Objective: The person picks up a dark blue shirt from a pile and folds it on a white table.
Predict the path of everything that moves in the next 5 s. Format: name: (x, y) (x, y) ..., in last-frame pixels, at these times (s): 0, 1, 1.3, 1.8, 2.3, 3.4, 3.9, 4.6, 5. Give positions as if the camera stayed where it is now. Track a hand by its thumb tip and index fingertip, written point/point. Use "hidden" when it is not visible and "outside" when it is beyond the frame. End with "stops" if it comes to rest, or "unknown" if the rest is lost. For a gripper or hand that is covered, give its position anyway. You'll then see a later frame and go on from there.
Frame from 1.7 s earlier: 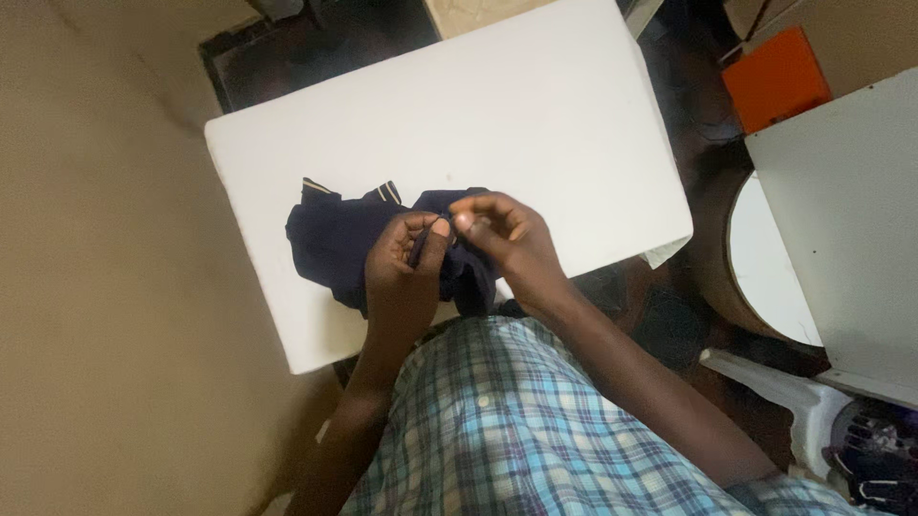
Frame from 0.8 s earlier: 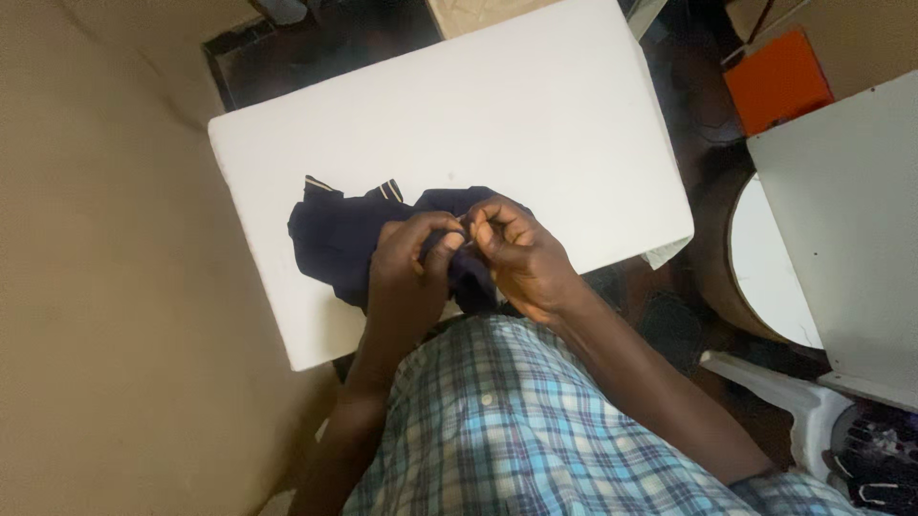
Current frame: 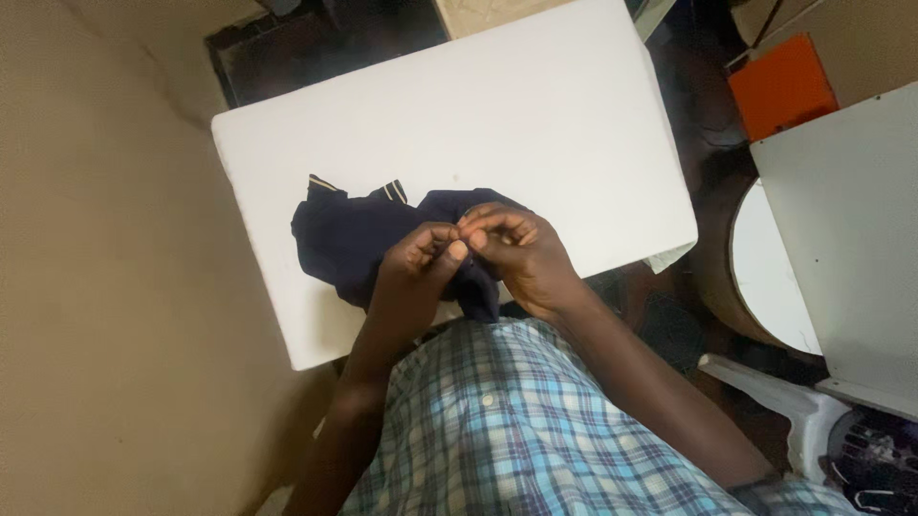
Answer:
dark blue shirt with striped trim: (376, 239) (370, 241) (426, 251) (415, 246) (437, 249) (397, 244) (409, 191) (388, 182) (383, 179)
left hand: (458, 246)/(465, 241) (443, 236)/(439, 233) (408, 223)/(408, 220) (378, 200)/(378, 196) (457, 228)/(431, 197) (462, 238)/(485, 255) (359, 178)/(412, 153) (275, 168)/(333, 125) (255, 184)/(317, 128)
right hand: (475, 235)/(470, 232) (477, 236)/(470, 239) (473, 233)/(469, 215) (490, 212)/(504, 205) (472, 217)/(483, 199) (492, 217)/(495, 189) (489, 233)/(501, 217) (512, 204)/(486, 206) (492, 205)/(481, 219)

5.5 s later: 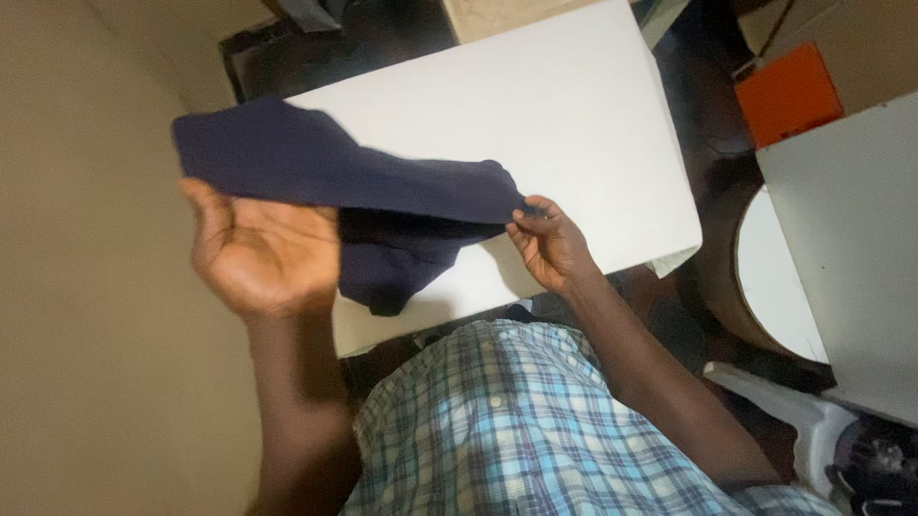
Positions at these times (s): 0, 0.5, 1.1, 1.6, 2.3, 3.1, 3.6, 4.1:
dark blue shirt with striped trim: (370, 198) (411, 208) (417, 211) (412, 212) (416, 211) (417, 206) (430, 213) (430, 211)
left hand: (186, 187)/(229, 135) (161, 237)/(186, 200) (176, 244)/(203, 225) (171, 249)/(193, 217) (177, 245)/(203, 231) (218, 231)/(234, 202) (252, 224)/(265, 205) (293, 224)/(294, 237)
right hand: (520, 211)/(526, 195) (652, 164)/(628, 113) (660, 162)/(620, 119) (646, 157)/(617, 124) (617, 170)/(620, 124) (657, 160)/(662, 131) (671, 169)/(678, 137) (671, 176)/(671, 146)

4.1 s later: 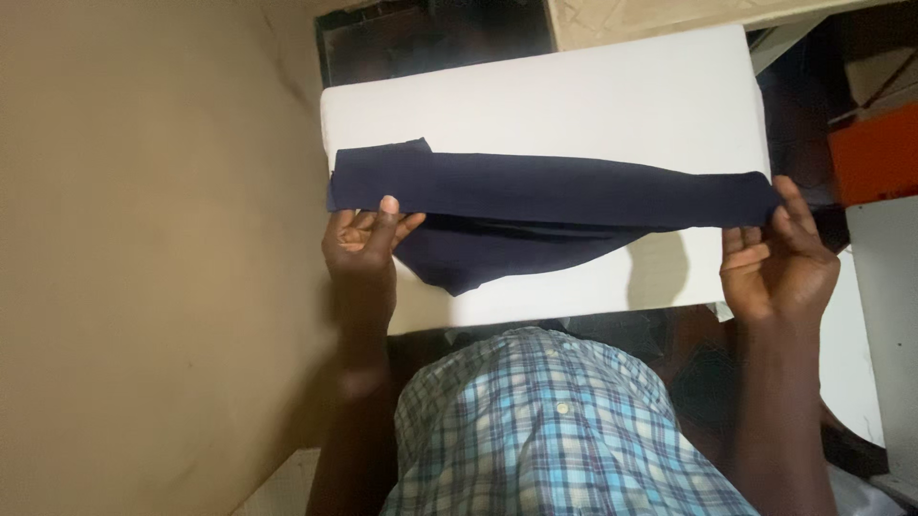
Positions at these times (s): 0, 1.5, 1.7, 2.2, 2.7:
dark blue shirt with striped trim: (519, 209) (480, 214) (476, 214) (489, 211) (487, 215)
left hand: (390, 199)/(387, 211) (553, 224)/(571, 257) (556, 221)/(566, 251) (558, 228)/(573, 239) (570, 244)/(576, 258)
right hand: (777, 217)/(783, 186) (571, 280)/(599, 203) (563, 274)/(590, 206) (570, 265)/(596, 232) (592, 255)/(583, 254)

